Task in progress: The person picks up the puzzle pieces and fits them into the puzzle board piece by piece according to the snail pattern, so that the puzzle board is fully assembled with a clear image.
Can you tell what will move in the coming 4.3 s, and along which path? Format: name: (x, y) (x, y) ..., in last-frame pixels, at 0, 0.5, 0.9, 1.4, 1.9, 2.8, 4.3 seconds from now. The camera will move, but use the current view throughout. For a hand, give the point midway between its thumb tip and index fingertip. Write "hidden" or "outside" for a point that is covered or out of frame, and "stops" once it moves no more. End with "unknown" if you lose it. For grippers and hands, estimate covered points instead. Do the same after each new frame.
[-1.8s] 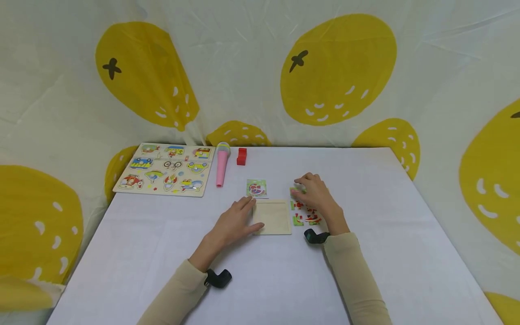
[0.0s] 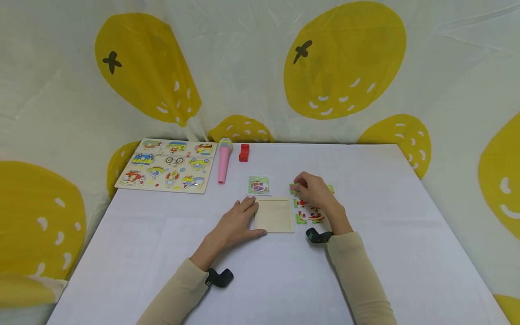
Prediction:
green puzzle corner piece with pink spot: (294, 190) (279, 196) (267, 202) (262, 206) stops
right hand: (299, 185) (285, 192) (273, 198) (270, 201) (270, 204) (276, 198) (320, 188)

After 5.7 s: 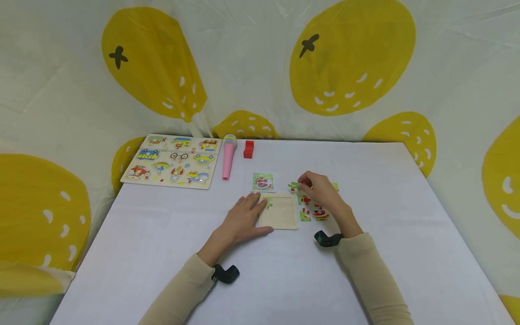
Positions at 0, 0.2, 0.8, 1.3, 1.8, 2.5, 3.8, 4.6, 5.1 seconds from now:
green puzzle edge piece: (294, 187) (288, 190) (276, 201) stops
right hand: (304, 185) (297, 188) (287, 198) (284, 199) (283, 202) (284, 201) (328, 179) (340, 187) (341, 187)

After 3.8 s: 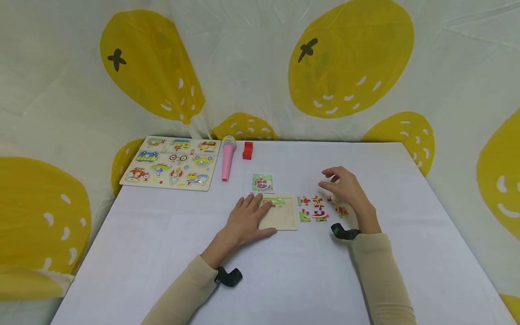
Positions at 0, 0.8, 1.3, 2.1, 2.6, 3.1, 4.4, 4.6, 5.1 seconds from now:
green puzzle corner piece: hidden (334, 186) (334, 186) (331, 184) (316, 185) (298, 193) (287, 201) stops
right hand: (327, 179) (339, 187) (340, 188) (340, 180) (324, 181) (305, 189) (290, 201) stops

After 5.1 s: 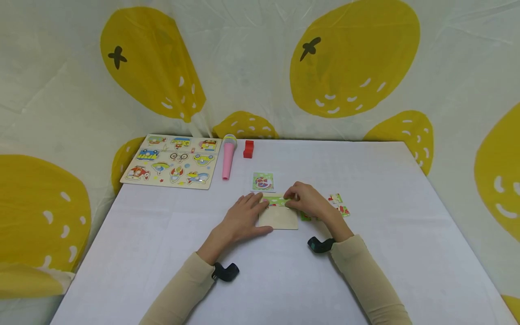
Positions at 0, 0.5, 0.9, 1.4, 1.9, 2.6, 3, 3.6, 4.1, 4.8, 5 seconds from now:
green and red puzzle edge piece: hidden hidden hidden (304, 199) (304, 200) (294, 199) (278, 205) (268, 210) stops
right hand: (290, 202) (293, 197) (302, 196) (309, 199) (310, 200) (303, 197) (288, 203) (276, 208) stops

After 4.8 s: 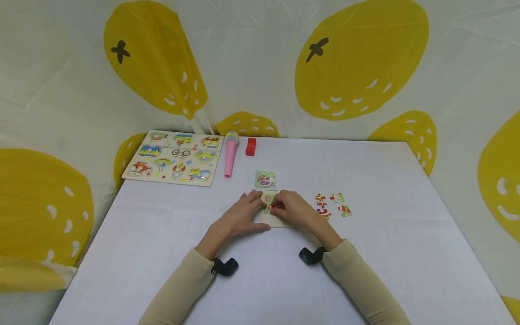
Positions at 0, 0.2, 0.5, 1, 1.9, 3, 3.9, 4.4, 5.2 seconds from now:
right hand: (276, 211) (276, 211) (276, 210) (289, 200) (322, 197) (328, 202) stops

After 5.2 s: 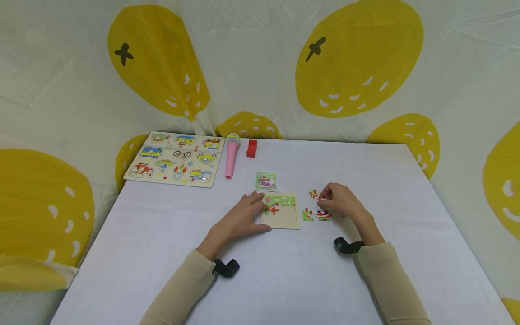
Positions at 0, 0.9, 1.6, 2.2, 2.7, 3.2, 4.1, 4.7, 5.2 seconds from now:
red and white puzzle center piece: (315, 195) (315, 195) (306, 197) (282, 207) (279, 210) stops
right hand: (327, 200) (322, 195) (311, 194) (291, 204) (287, 208) (285, 211) (284, 211) (296, 200) (317, 194)

